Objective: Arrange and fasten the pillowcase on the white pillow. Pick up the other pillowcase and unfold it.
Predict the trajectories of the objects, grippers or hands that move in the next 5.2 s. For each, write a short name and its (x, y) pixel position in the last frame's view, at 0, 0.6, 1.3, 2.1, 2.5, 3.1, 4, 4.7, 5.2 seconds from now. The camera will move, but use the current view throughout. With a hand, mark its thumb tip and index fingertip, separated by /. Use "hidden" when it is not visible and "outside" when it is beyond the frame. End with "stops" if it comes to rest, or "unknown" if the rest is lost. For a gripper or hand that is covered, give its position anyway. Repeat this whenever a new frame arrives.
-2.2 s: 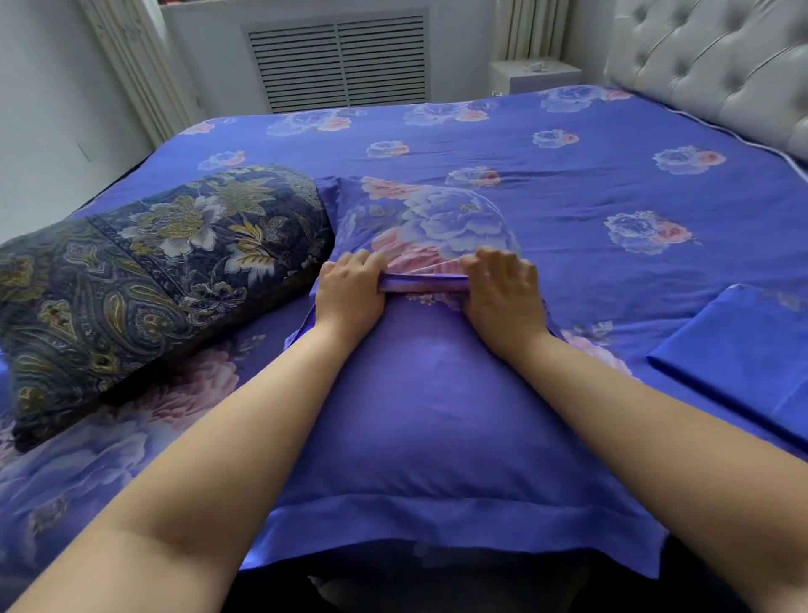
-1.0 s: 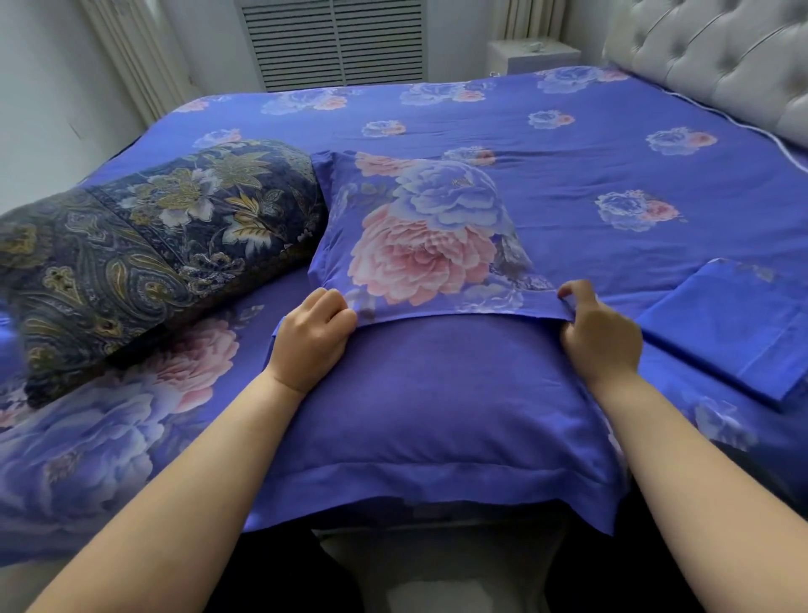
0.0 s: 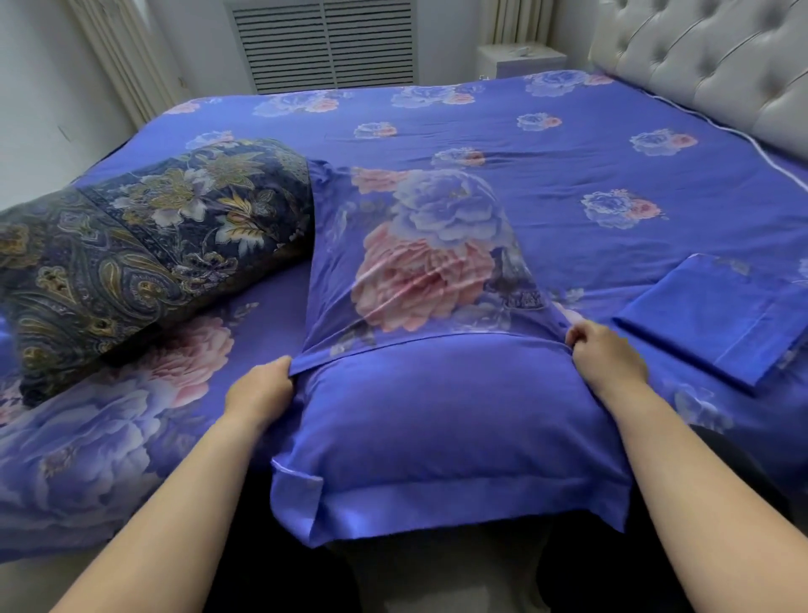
pillow in purple floral pillowcase: (432, 322) (437, 316) (441, 319) (383, 297) (468, 316) (477, 311) (657, 52) (672, 154) (672, 154)
purple floral pillowcase: (716, 317) (716, 317) (716, 317) (716, 317) (716, 317) (716, 317) (716, 317) (737, 313) (464, 366)
left hand: (279, 381)/(286, 382) (343, 329)/(348, 332) (411, 282)/(403, 296) (334, 235)/(329, 226) (511, 286)/(515, 302) (402, 363)/(354, 345) (467, 185)/(449, 129) (484, 294)/(479, 274) (417, 295)/(403, 292)
right hand: (587, 351)/(569, 351) (526, 325)/(512, 302) (514, 274)/(497, 263) (448, 310)/(461, 282) (507, 206)/(497, 240) (537, 323)/(610, 337) (672, 86)/(723, 99) (642, 321)/(677, 311) (478, 358)/(466, 366)

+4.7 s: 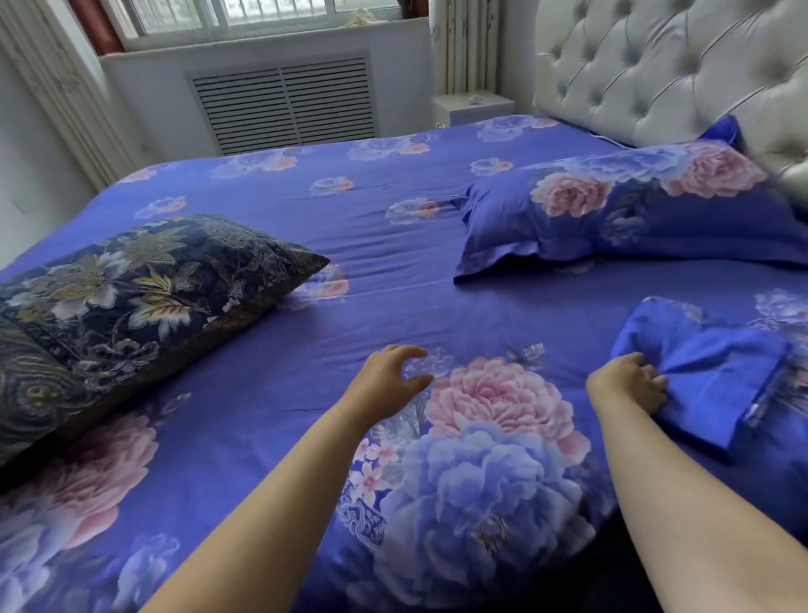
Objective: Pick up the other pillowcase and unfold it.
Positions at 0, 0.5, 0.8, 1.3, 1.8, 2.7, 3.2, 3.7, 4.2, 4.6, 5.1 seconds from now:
purple floral pillowcase: (701, 367) (395, 483) (408, 522) (390, 548) (384, 579) (319, 479) (318, 442) (223, 507) (335, 518) (324, 505) (326, 490)
left hand: (429, 372)/(424, 347) (356, 379)/(343, 373) (347, 444)/(339, 433) (337, 450)/(348, 455) (322, 455)/(329, 459) (75, 440)/(100, 469) (101, 421)/(102, 423) outside (215, 420)/(151, 386) (131, 470)/(132, 463) (344, 471)/(314, 447)
right hand: (606, 379)/(641, 365) (421, 457)/(407, 470) (400, 429)/(407, 391) (370, 411)/(365, 405) (347, 470)/(350, 484) (502, 348)/(495, 353) (481, 366)/(455, 367) (476, 289)/(483, 298) (378, 379)/(414, 326) (353, 465)/(386, 461) (358, 444)/(384, 418)

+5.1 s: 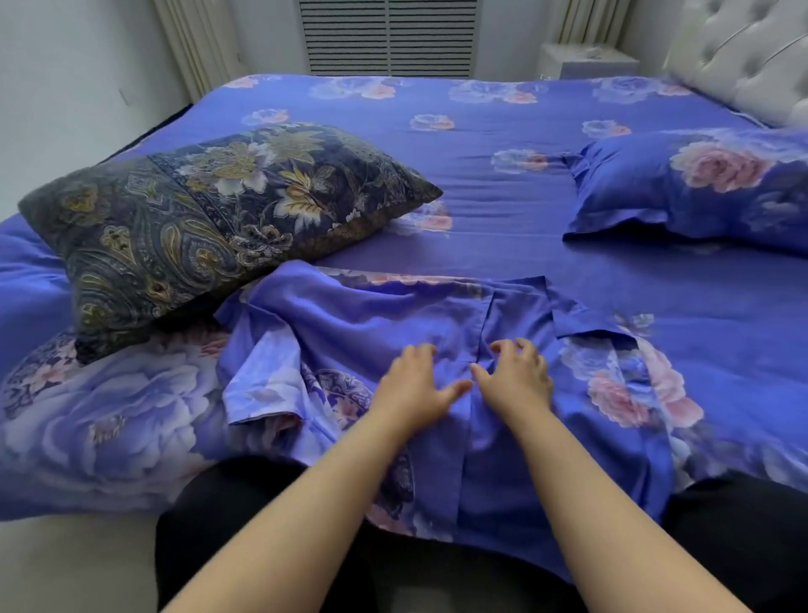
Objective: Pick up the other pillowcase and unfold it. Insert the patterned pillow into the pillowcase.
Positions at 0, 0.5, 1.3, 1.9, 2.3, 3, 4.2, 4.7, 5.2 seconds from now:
purple floral pillowcase: (448, 392) (450, 386) (385, 362) (380, 343) stops
dark paisley patterned pillow: (217, 221) (217, 221) (217, 221) (223, 203) (270, 182) (745, 358) (745, 353) (725, 329) (731, 332)
left hand: (465, 381)/(430, 357) (341, 300)/(343, 292) (279, 257)/(236, 233) (211, 258)/(217, 255) (291, 206)/(294, 198) (602, 360)/(616, 355) (540, 326)/(559, 247) (540, 334)/(525, 302) (539, 375)/(526, 286)
right hand: (473, 363)/(496, 347) (512, 344)/(518, 351) (384, 281)/(383, 284) (351, 287)/(342, 287) (375, 265)/(402, 175) (688, 354)/(693, 308) (561, 312)/(582, 346) (528, 361)/(533, 252) (534, 384)/(539, 314)

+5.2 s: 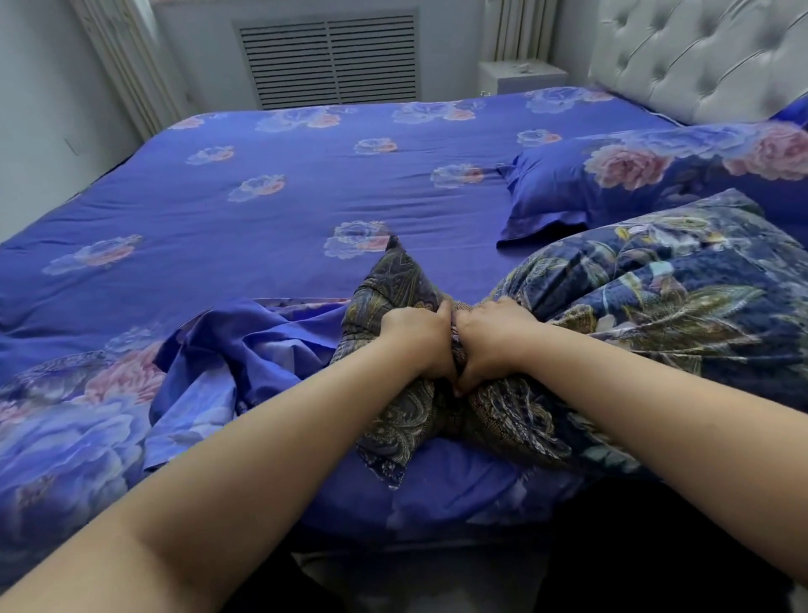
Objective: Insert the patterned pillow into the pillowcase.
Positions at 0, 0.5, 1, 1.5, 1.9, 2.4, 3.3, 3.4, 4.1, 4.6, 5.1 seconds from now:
purple floral pillowcase: (259, 360) (259, 360) (259, 360) (259, 360) (284, 413) (233, 461) (190, 478) (199, 503) (338, 338) (222, 466) (206, 503)
dark paisley patterned pillow: (612, 322) (621, 327) (606, 331) (618, 332) (598, 328) (538, 408) (546, 416) (553, 406) (558, 400) (535, 400) (545, 394)
left hand: (460, 382)/(444, 298) (469, 387)/(461, 329) (447, 382)/(431, 332) (379, 307)/(371, 293) (281, 390)/(262, 381) (264, 383)/(300, 365) (304, 263)/(309, 270) (356, 256)/(352, 272) (363, 259)/(368, 267) (282, 269)/(297, 256) (323, 308)/(342, 285)
right hand: (453, 392)/(457, 323) (455, 397)/(474, 319) (440, 405)/(424, 305) (443, 372)/(433, 315) (440, 306)/(443, 292) (393, 331)/(409, 329) (341, 428)/(307, 369) (351, 420)/(345, 394) (319, 438)/(281, 380) (329, 418)/(291, 302) (326, 415)/(307, 333)

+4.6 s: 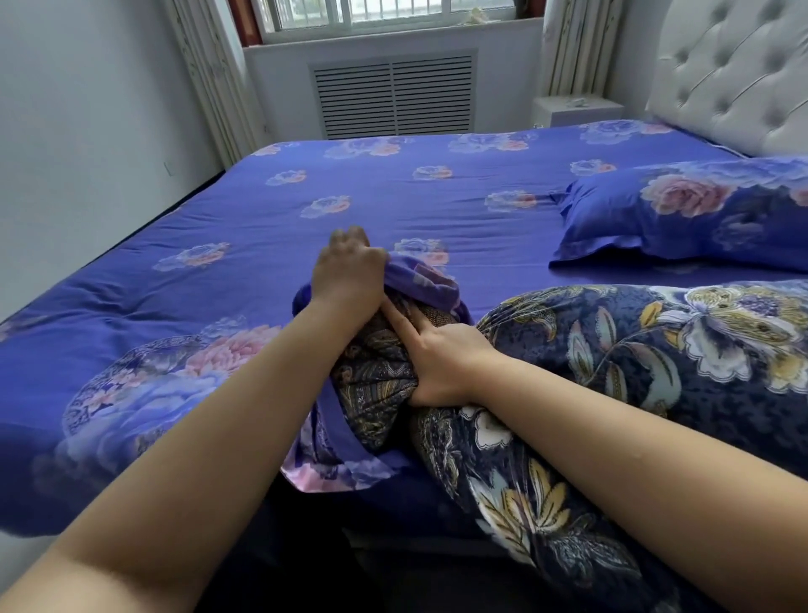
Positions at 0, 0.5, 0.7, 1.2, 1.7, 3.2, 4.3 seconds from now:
purple floral pillowcase: (331, 411) (331, 425) (325, 410) (311, 405) (352, 322) (345, 334) (350, 332)
dark paisley patterned pillow: (593, 386) (602, 383) (598, 380) (598, 384) (597, 381) (598, 387) (567, 395)
left hand: (370, 267)/(381, 258) (405, 300)/(421, 283) (346, 287)/(364, 265) (362, 309)/(373, 276) (382, 327)/(388, 302) (431, 303)/(438, 288) (304, 391)/(304, 367)
right hand: (402, 395)/(379, 293) (400, 392)/(387, 322) (399, 397)/(368, 308) (402, 397)/(373, 313) (410, 385)/(401, 330) (400, 386)/(395, 337) (394, 356)/(388, 276)

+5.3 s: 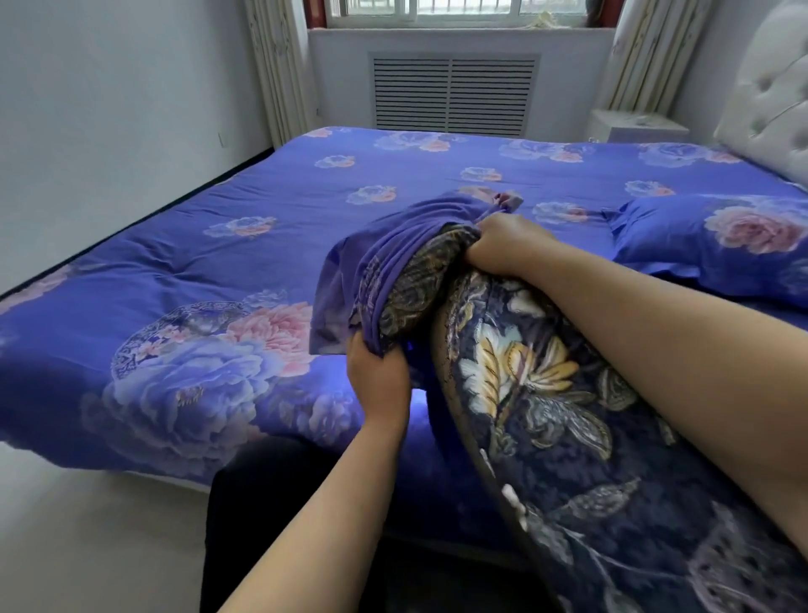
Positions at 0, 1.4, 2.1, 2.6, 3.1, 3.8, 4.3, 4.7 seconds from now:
purple floral pillowcase: (372, 265) (372, 313) (372, 316) (363, 325) (389, 313) (409, 308) (405, 311) (399, 306)
dark paisley patterned pillow: (581, 417) (557, 413) (559, 422) (551, 454) (558, 457) (564, 468) (582, 478) (574, 468)
left hand: (388, 340)/(386, 333) (344, 360)/(351, 347) (362, 337)/(373, 336) (390, 359)/(391, 371) (374, 329)/(369, 330) (395, 240)/(387, 260) (347, 213)/(335, 244) (350, 221)/(340, 248)
right hand: (473, 248)/(484, 244) (379, 370)/(360, 347) (370, 377)/(359, 353) (413, 330)/(408, 313) (454, 300)/(472, 296) (515, 284)/(496, 281) (559, 319)/(533, 315) (549, 307)/(522, 288)

